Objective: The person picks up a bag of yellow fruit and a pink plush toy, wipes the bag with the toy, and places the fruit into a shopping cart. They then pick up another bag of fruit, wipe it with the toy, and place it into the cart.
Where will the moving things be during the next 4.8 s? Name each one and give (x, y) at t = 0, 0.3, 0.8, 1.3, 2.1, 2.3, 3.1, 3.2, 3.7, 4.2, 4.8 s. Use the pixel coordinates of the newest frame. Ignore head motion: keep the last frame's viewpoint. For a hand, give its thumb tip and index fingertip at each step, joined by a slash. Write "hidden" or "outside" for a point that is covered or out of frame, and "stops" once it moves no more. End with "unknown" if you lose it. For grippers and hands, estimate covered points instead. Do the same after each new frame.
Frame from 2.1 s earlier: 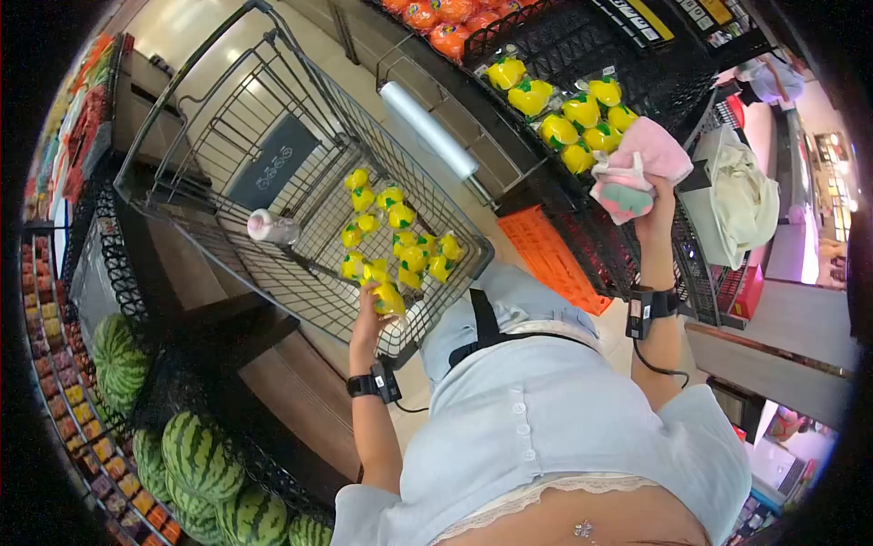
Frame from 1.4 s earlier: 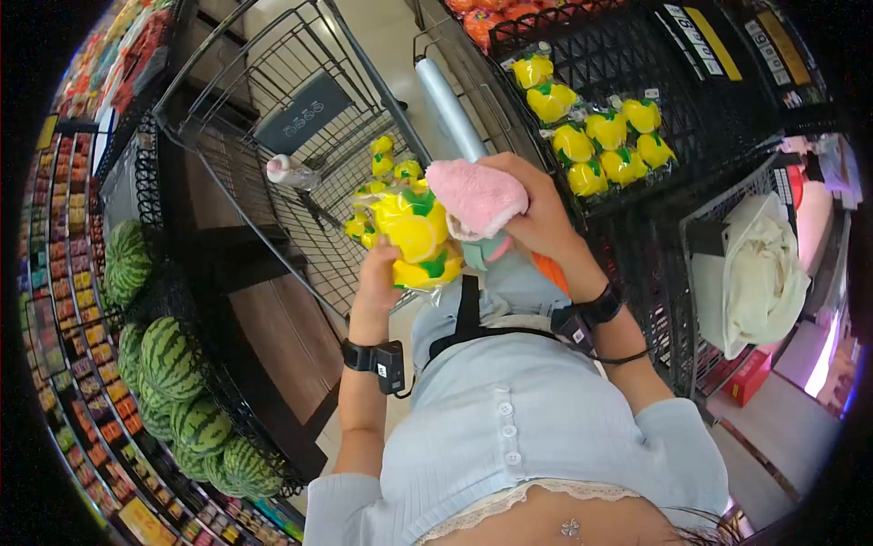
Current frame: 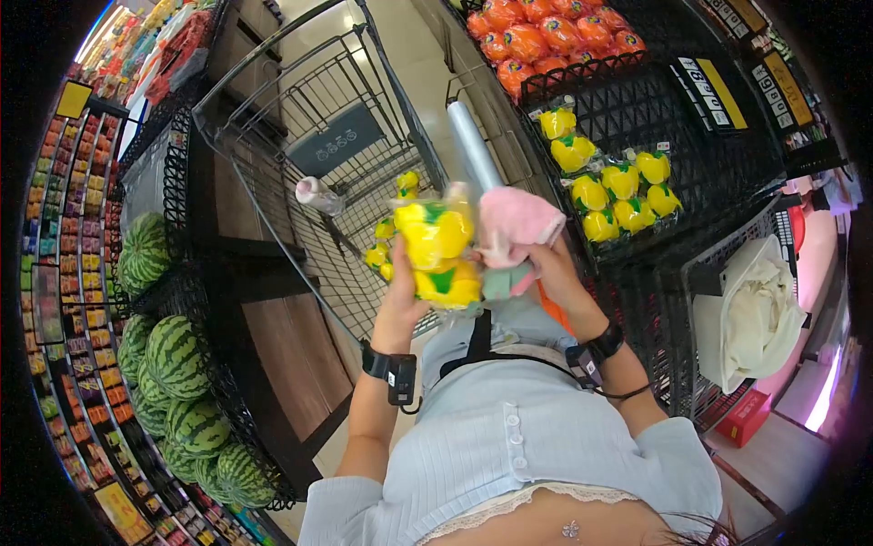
pink plush cloth: (516, 235) (468, 257) (426, 266) (445, 253) (495, 256) (531, 256) (569, 232) (596, 163) (598, 121) (601, 125) (618, 116)
bag of two yellow fruits: (439, 251) (431, 260) (408, 295) (406, 284) (401, 243) (408, 244) (531, 197) (598, 109) (602, 91) stops
left hand: (399, 232)/(455, 223) (407, 232)/(428, 224) (388, 248)/(422, 246) (379, 261)/(410, 249) (379, 223)/(419, 204) (389, 213)/(440, 195) (454, 211)/(482, 215) (436, 217)/(463, 219) (374, 266)/(398, 261) (367, 275)/(388, 271) (372, 279)/(390, 277)
right hand: (522, 244)/(518, 216) (473, 269)/(469, 231) (438, 263)/(419, 233) (455, 252)/(438, 224) (508, 256)/(494, 238) (527, 249)/(510, 228) (578, 231)/(569, 209) (605, 158)/(599, 140) (597, 110)/(605, 107) (600, 115)/(612, 114) (619, 105)/(623, 106)

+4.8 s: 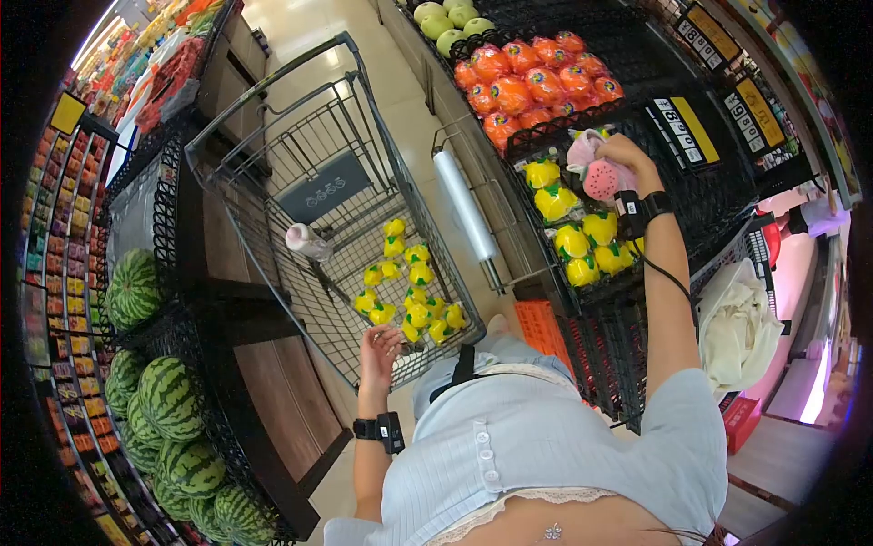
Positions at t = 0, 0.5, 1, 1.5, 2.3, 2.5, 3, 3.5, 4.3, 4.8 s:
pink plush cloth: (597, 167) (576, 175) (576, 169) (579, 170) (579, 184) (577, 190) (577, 217) (586, 304) (607, 375) (615, 377)
bag of two yellow fruits: (584, 147) (579, 153) (574, 158) (573, 161) (572, 164) (566, 158) (575, 170) stops
left hand: (370, 330)/(387, 327) (376, 325)/(394, 323) (377, 326)/(392, 325) (380, 325)/(394, 323) (385, 316)/(397, 315) (380, 325)/(390, 324) (373, 329)/(379, 331) (402, 321)/(396, 309) (425, 325)/(408, 311) (423, 330)/(416, 318)
right hand: (599, 157)/(603, 156) (577, 169)/(577, 169) (580, 160)/(580, 161) (586, 160)/(585, 158) (579, 171)/(579, 170) (580, 175)/(578, 172) (593, 219)/(585, 192) (594, 306)/(594, 282) (616, 379)/(621, 360) (625, 384)/(629, 362)

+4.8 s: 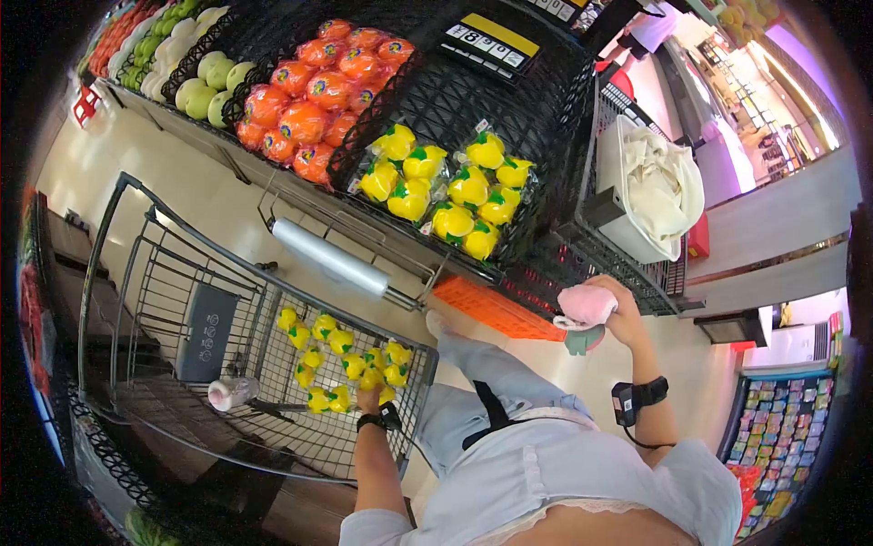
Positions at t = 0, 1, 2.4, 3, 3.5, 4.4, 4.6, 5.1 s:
pink plush cloth: (585, 313) (448, 322) (393, 363) (448, 391) (428, 332) (421, 343) (425, 343) (414, 333)
bag of two yellow fruits: (370, 381) (340, 413) (408, 395) (371, 379) (403, 369) (408, 393) (404, 385) (409, 383)
left hand: (382, 385)/(368, 379) (329, 418)/(324, 409) (358, 375)/(387, 350) (314, 376)/(349, 344) (354, 358)/(381, 335) (360, 370)/(397, 355) (369, 368)/(365, 352) (375, 369)/(374, 355)
right hand: (599, 311)/(588, 292) (459, 311)/(437, 302) (419, 366)/(389, 339) (461, 380)/(429, 384) (423, 325)/(402, 316) (426, 339)/(402, 325) (428, 343)/(401, 327) (418, 336)/(394, 327)

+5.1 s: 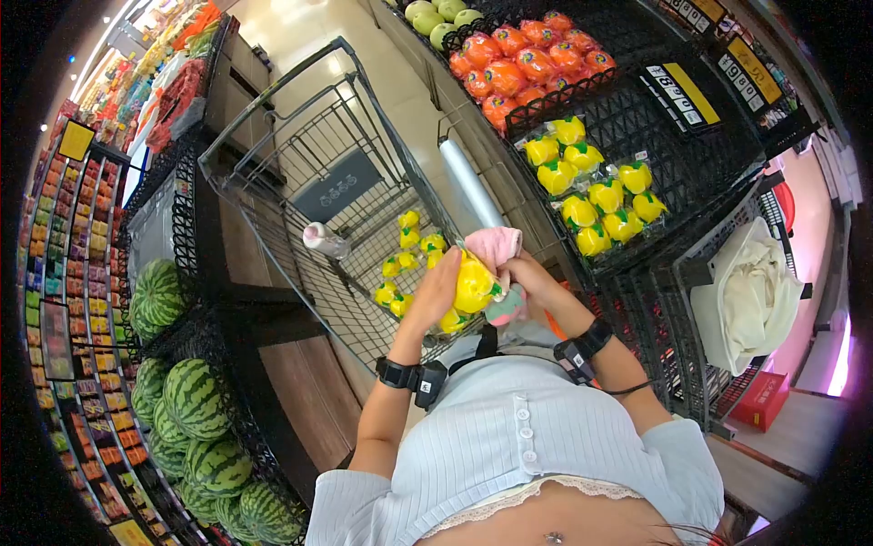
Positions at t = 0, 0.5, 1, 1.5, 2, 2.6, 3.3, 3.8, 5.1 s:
pink plush cloth: (496, 262) (472, 273) (477, 290) (484, 304) (496, 322) (518, 302) (583, 163) (608, 137) (603, 155)
bag of two yellow fruits: (467, 289) (456, 307) (447, 308) (441, 297) (438, 275) (482, 268) (599, 119) (609, 101) (600, 133)
left hand: (452, 255)/(457, 254) (429, 257)/(467, 254) (437, 277)/(466, 272) (430, 264)/(447, 268) (416, 253)/(443, 246) (447, 241)/(480, 238) (432, 268)/(458, 245) (384, 323)/(401, 291) (362, 319)/(379, 294)
right hand: (498, 264)/(486, 250) (488, 274)/(472, 248) (489, 289)/(468, 264) (495, 303)/(475, 288) (508, 317)/(488, 307) (526, 297)/(515, 277) (595, 157)/(590, 144) (607, 125)/(610, 115) (604, 143)/(609, 131)

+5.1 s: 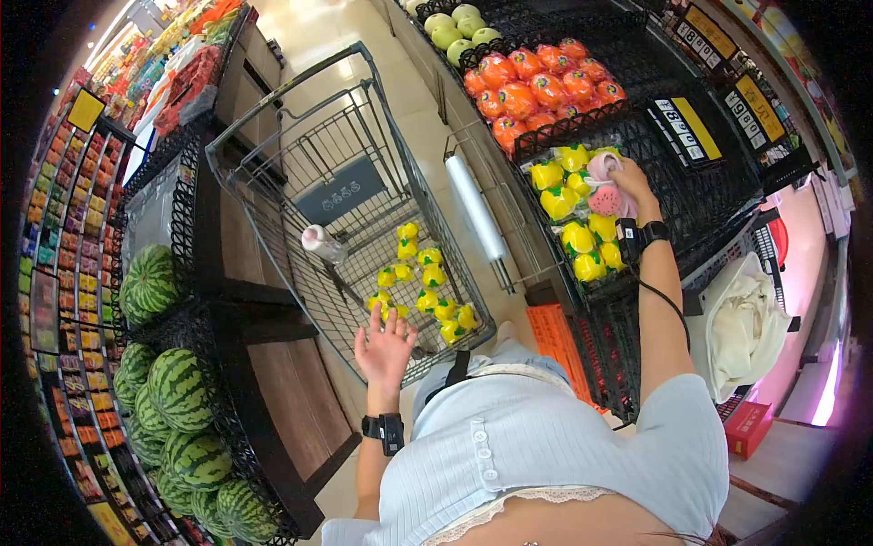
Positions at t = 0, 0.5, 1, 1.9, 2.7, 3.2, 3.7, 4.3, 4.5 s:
pink plush cloth: (606, 184) (604, 186) (594, 172) (515, 344) (523, 397) (525, 406) (530, 400) (538, 374) (540, 342)
left hand: (361, 326)/(379, 303) (364, 334)/(379, 312) (360, 334)/(372, 317) (400, 299)/(407, 299) (442, 316)/(440, 314) (449, 331)/(447, 332) (455, 336)/(449, 332) (449, 326)/(448, 328) (447, 322)/(445, 324)
right hand: (608, 173)/(613, 161) (610, 177)/(613, 159) (606, 168)/(613, 153) (525, 345)/(525, 332) (529, 401)/(535, 388) (531, 412)/(538, 398) (537, 408)/(543, 394) (546, 380)/(549, 363) (549, 351)/(552, 329)

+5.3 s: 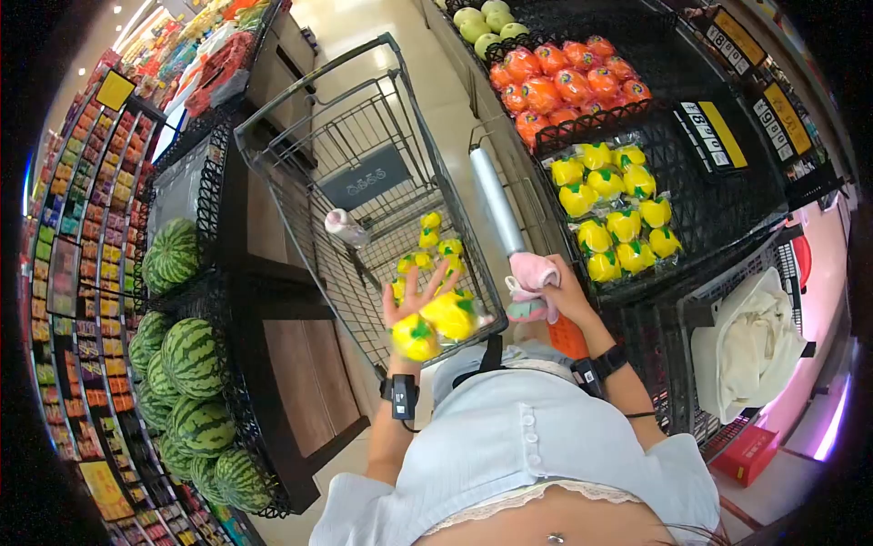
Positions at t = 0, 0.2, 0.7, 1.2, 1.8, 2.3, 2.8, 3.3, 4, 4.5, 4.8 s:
pink plush cloth: (531, 283) (529, 284) (535, 292) (533, 292) (544, 297) (549, 316) (566, 392) (553, 392) (554, 315) (529, 304) (534, 293)
bag of two yellow fruits: (434, 326) (467, 356) (474, 343) (456, 339) (441, 331) (424, 332) (431, 330) (429, 340) (435, 286) (447, 272) (457, 292)
left hand: (384, 282)/(414, 260) (479, 296)/(507, 297) (479, 311)/(493, 323) (458, 323)/(470, 330) (451, 349)/(430, 356) (419, 315)/(416, 309) (426, 334)/(425, 322) (427, 347)/(422, 334) (429, 289)/(431, 277) (415, 267)/(443, 258) (435, 283)/(463, 283)
right hand: (540, 287)/(542, 264) (538, 290)/(538, 266) (542, 294)/(542, 275) (542, 291)/(542, 274) (550, 296)/(553, 280) (559, 320)/(558, 302) (574, 396)/(582, 382) (561, 392)/(573, 379) (565, 304)/(544, 303) (536, 301)/(527, 280) (543, 296)/(544, 267)

